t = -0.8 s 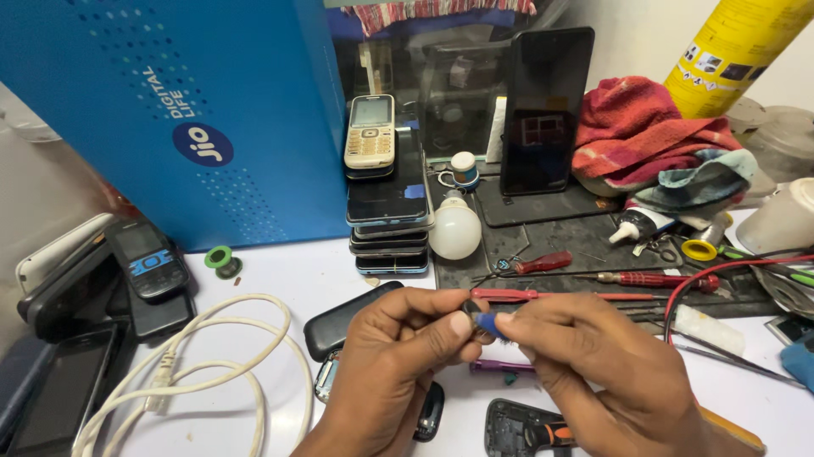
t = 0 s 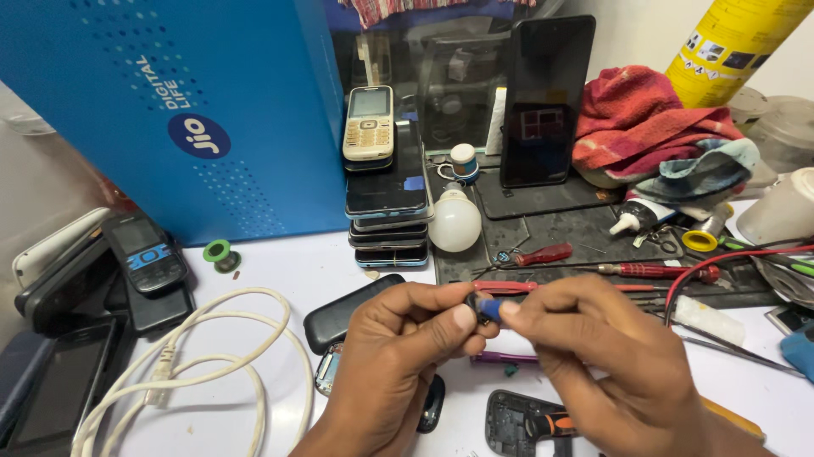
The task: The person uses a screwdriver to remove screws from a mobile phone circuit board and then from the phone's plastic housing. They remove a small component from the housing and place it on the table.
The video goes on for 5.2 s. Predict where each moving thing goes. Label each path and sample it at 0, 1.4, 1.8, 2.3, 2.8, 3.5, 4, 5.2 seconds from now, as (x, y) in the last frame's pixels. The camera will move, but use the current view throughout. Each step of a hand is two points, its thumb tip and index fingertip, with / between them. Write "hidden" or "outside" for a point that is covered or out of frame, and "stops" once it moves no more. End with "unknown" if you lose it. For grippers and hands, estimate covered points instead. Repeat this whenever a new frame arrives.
small black phone speaker: (477, 307) (493, 321) (500, 330) (484, 322) (492, 316) (490, 316) (483, 310) (491, 316)
blue-handled brush: (560, 320) (589, 315) (599, 307) (591, 293) (580, 309) (579, 330) (574, 328) (591, 321)
left hand: (463, 316)/(469, 296) (478, 327)/(490, 311) (481, 331)/(493, 318) (472, 314)/(484, 296) (474, 322)/(493, 296) (482, 326)/(495, 309) (472, 316)/(484, 293) (472, 317)/(493, 298)
right hand: (537, 346)/(510, 314) (547, 338)/(554, 321) (547, 327)/(545, 310) (560, 305)/(559, 278) (546, 323)/(541, 301) (533, 341)/(537, 326) (533, 343)/(537, 328) (544, 334)/(542, 316)

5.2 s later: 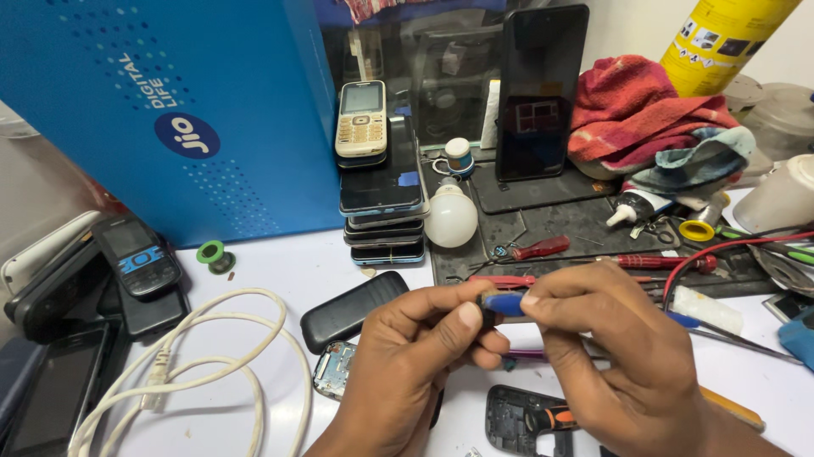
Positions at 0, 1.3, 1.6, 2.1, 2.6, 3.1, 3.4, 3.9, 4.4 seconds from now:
small black phone speaker: (487, 310) (484, 301) (464, 283) (460, 292) (490, 337) (513, 349) (527, 356) (537, 359) (545, 377)
blue-handled brush: (588, 312) (586, 315) (655, 242) (662, 265) stops
orange and black screwdriver: (562, 416) (562, 416) (562, 416) (562, 416) (574, 412) (596, 334) (584, 330) (564, 324) (564, 324)
left hand: (468, 311)/(489, 291) (469, 311)/(489, 291) (454, 300)/(461, 286) (461, 303)/(460, 295) (494, 353)/(496, 323) (508, 360)/(495, 317) (506, 348)/(490, 315) (522, 360)/(508, 309) (530, 370)/(511, 307)
right hand: (541, 326)/(538, 308) (536, 331)/(537, 316) (598, 245)/(584, 227) (586, 245)/(579, 229) (593, 424)/(570, 390) (600, 350)/(586, 316) (544, 389)/(525, 342) (546, 388)/(546, 356) (561, 407)/(534, 355)

